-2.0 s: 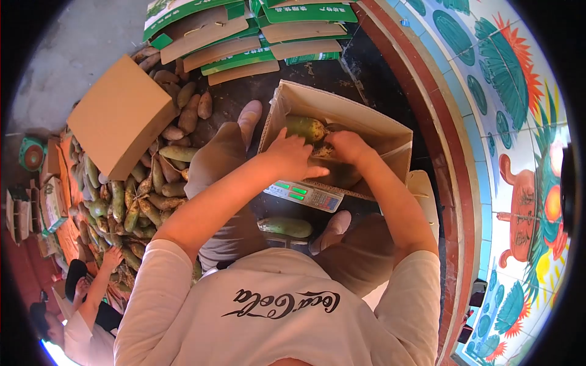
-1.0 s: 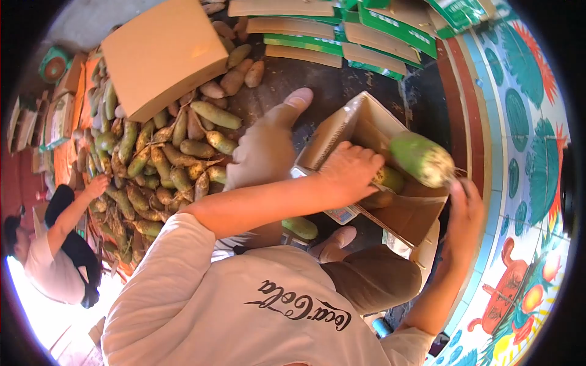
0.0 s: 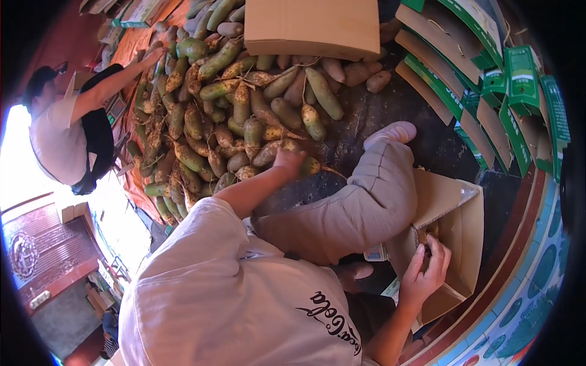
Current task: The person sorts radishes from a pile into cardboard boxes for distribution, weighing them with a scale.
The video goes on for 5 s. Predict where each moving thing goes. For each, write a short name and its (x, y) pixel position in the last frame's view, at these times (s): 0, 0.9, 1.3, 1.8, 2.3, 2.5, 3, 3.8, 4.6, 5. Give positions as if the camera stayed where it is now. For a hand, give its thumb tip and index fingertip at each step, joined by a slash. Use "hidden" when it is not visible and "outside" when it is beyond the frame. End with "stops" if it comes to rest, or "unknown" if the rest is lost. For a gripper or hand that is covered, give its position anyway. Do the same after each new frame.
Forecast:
green radish with a long thin root: (304, 165) (313, 145) stops
large green radish with a pale tip: (190, 157) (190, 157) (190, 157) (188, 156) (196, 134) (242, 111) (380, 135) (498, 215) (437, 212) (438, 215)
left hand: (299, 174)/(302, 156) (217, 190)/(213, 190) (198, 172)/(190, 176) (199, 152)/(202, 158) (196, 144)/(203, 143) (224, 127)/(240, 125) (326, 69)/(357, 99) (492, 155)/(492, 155) (423, 152)/(431, 146) (350, 119)/(352, 107)
right hand: (424, 247)/(432, 237) (419, 252)/(420, 248) (416, 257)/(424, 252) (412, 259)/(421, 255) (412, 249)/(420, 243) (405, 223)/(413, 213) (407, 182)/(439, 136) (479, 252)/(516, 231) (436, 237)/(447, 226) (465, 286)/(468, 283)

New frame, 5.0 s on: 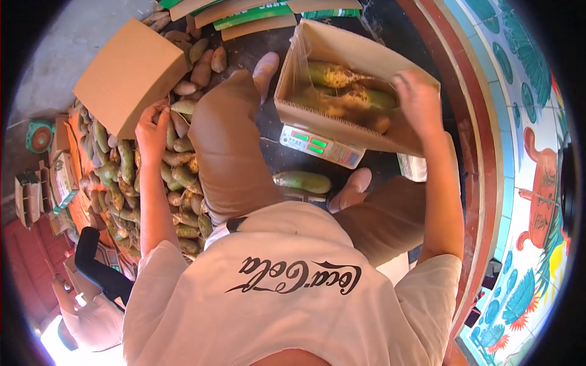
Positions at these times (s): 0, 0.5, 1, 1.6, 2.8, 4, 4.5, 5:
large green radish with a pale tip: (328, 75) (328, 75) (328, 75) (328, 75) (202, 139) (231, 179) stops
left hand: (166, 110)/(164, 104) (152, 131)/(156, 134) (153, 154)/(153, 151) (182, 182)/(180, 181) (200, 184)/(174, 169) (212, 247)/(202, 248) (188, 263)/(183, 272) (180, 211)/(176, 212)
right hand: (398, 80)/(400, 76) (469, 135)/(460, 136) (463, 139)/(457, 136) (368, 84)/(367, 71) (177, 155)/(185, 155) (179, 181)/(173, 176) (188, 176)/(181, 172) (194, 177)/(185, 171)

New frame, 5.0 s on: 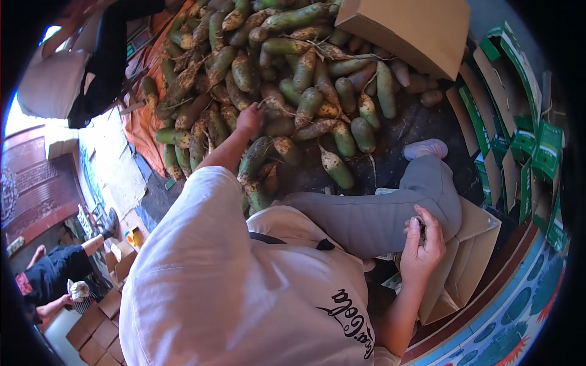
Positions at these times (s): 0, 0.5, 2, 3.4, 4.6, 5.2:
dusty green radish with a tapered root: (273, 100) (336, 95) (497, 239) (397, 127) hidden hidden
muddy brownish-green radish: (325, 84) (325, 84) (325, 84) (326, 66) (495, 277) (452, 226)
left hand: (264, 113)/(257, 105) (292, 52)/(303, 58) (517, 230)/(508, 214) (290, 39)/(292, 56) (509, 287)/(512, 284) (448, 255)/(449, 242)
right hand: (416, 221)/(419, 208) (420, 208)/(429, 191) (489, 275)/(506, 262) (421, 163)/(413, 145) (485, 288)/(507, 290) (452, 247)/(464, 233)

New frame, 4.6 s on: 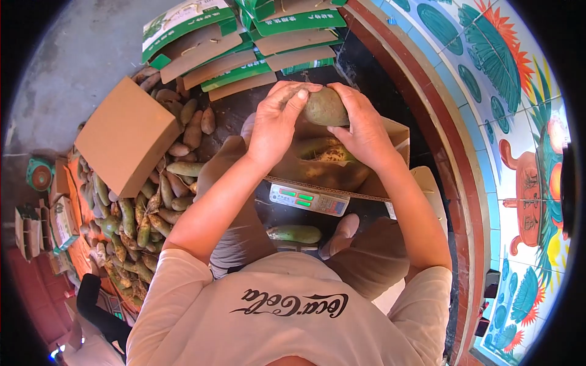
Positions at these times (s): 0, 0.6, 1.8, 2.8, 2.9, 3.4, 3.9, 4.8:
muddy brownish-green radish: (325, 107) (299, 141) (311, 136) stops
left hand: (308, 96)/(315, 84) (299, 170)/(287, 167) (133, 167)/(140, 165) (230, 111)/(229, 113) (253, 111)/(248, 114) (275, 97)/(261, 103) (278, 96)/(271, 102) (321, 121)/(306, 116)
right hand: (334, 126)/(336, 86) (319, 146)/(306, 128) (451, 194)/(440, 200) (427, 161)/(426, 161) (421, 152)/(422, 153) (368, 142)/(371, 139) (322, 144)/(326, 137) (405, 134)/(412, 133)

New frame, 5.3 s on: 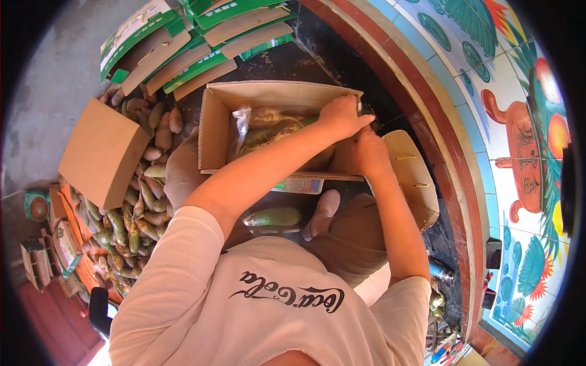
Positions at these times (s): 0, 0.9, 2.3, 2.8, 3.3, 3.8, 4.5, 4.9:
clear plastic liner bag: (279, 133) (287, 137) (279, 140) (274, 136) (278, 142) (280, 142) (284, 142) (288, 142)
left hand: (365, 114)/(353, 106) (300, 114)/(296, 118) (266, 110)/(261, 118) (282, 123)/(279, 123) (290, 113)/(297, 106) (300, 129)/(301, 125) (301, 114)/(305, 124) (300, 114)/(303, 121)
right hand: (355, 145)/(364, 132) (317, 134)/(325, 122) (302, 112)/(297, 120) (298, 115)/(286, 110) (297, 127)/(296, 122) (285, 113)/(283, 110) (301, 115)/(299, 111) (306, 120)/(306, 118)

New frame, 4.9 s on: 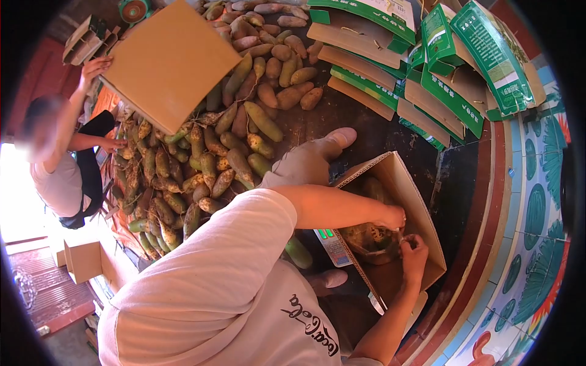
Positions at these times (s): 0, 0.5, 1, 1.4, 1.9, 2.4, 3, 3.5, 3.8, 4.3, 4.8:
left hand: (402, 229)/(399, 234) (396, 236)/(400, 232) (386, 233)/(387, 229) (370, 235)/(369, 234) (392, 237)/(387, 233) (389, 238)/(392, 232) (394, 235)/(396, 227) (391, 236)/(391, 229) (391, 234)/(393, 230) (394, 232)/(398, 228) (378, 237)/(379, 235)
right hand: (404, 243)/(405, 240) (400, 234)/(394, 233) (401, 225)/(400, 224) (396, 229)/(403, 228) (398, 233)/(397, 235) (395, 240)/(397, 239) (401, 241)/(404, 234) (394, 236)/(398, 233) (390, 238)/(391, 230) (394, 233)/(393, 229) (398, 237)/(402, 236)

